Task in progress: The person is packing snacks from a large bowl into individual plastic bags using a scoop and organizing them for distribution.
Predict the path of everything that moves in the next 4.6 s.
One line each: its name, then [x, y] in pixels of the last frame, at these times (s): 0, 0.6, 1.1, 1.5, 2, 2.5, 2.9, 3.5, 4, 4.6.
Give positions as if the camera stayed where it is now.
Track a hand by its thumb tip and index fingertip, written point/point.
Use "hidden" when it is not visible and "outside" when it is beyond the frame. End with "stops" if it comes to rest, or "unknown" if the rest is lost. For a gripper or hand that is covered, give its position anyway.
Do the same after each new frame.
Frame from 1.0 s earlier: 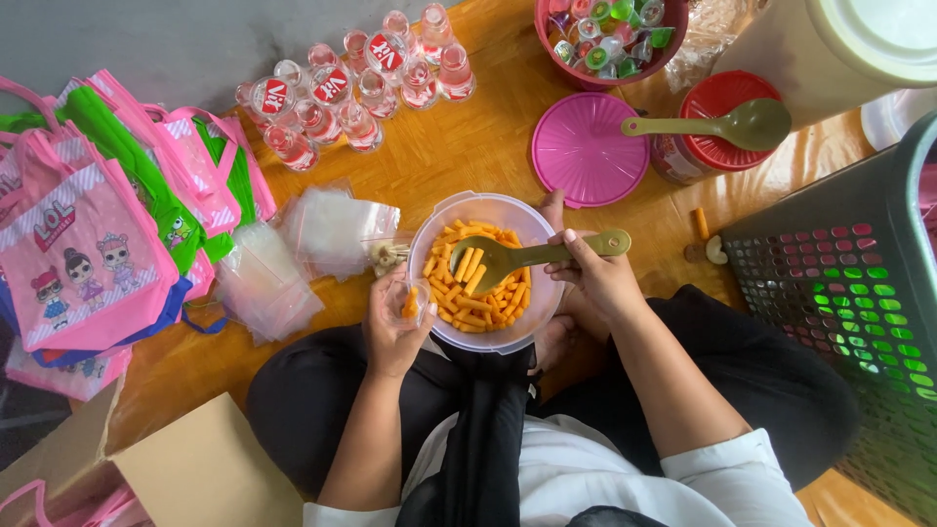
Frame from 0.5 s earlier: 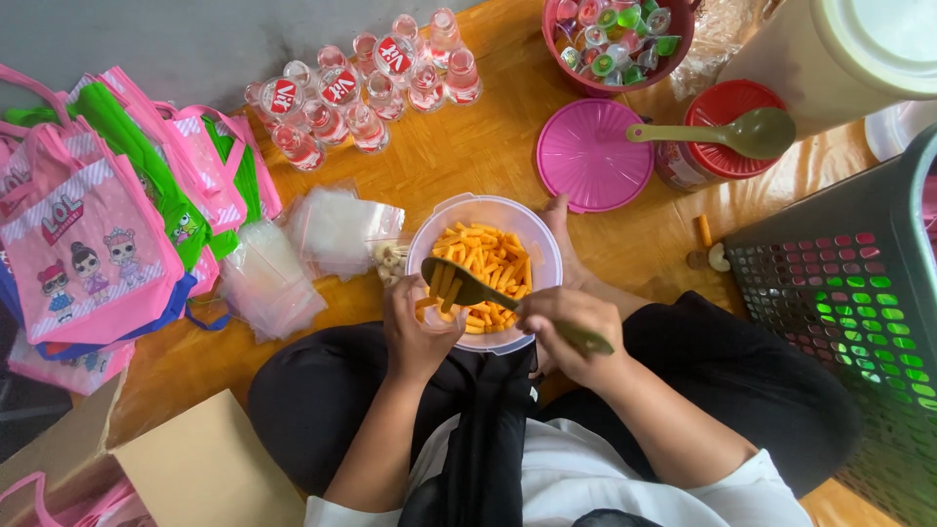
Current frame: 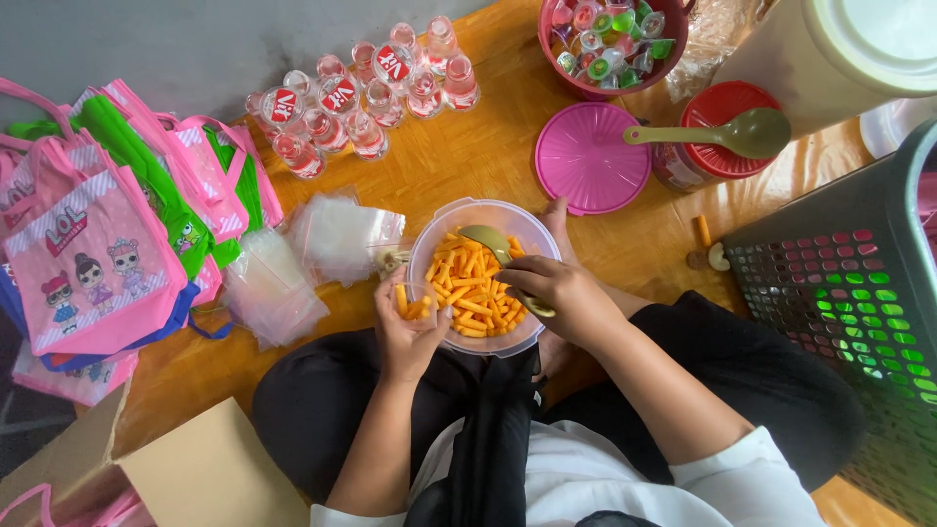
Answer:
olive green plastic scoop: [502, 261] [482, 247] [539, 270] [571, 268] [563, 263] [505, 327] [507, 262] [499, 258] [548, 296] [565, 288]
small clear plastic bag of orange snacks: [414, 305] [415, 302] [419, 310] [435, 326] [435, 322] [437, 320] [431, 322] [429, 320] [433, 329] [415, 314]
left hand: [449, 310]/[400, 272] [452, 311]/[406, 273] [451, 319]/[414, 279] [467, 340]/[432, 294] [468, 336]/[431, 293] [461, 319]/[425, 283] [468, 326]/[419, 284] [469, 326]/[423, 285] [469, 335]/[431, 285] [447, 323]/[413, 285]
right hand: [511, 291]/[501, 281] [484, 276]/[476, 265] [540, 267]/[538, 262] [583, 253]/[572, 255] [589, 242]/[574, 246] [504, 337]/[497, 329] [503, 282]/[497, 275] [496, 266]/[501, 267] [536, 283]/[532, 293] [577, 272]/[563, 282]

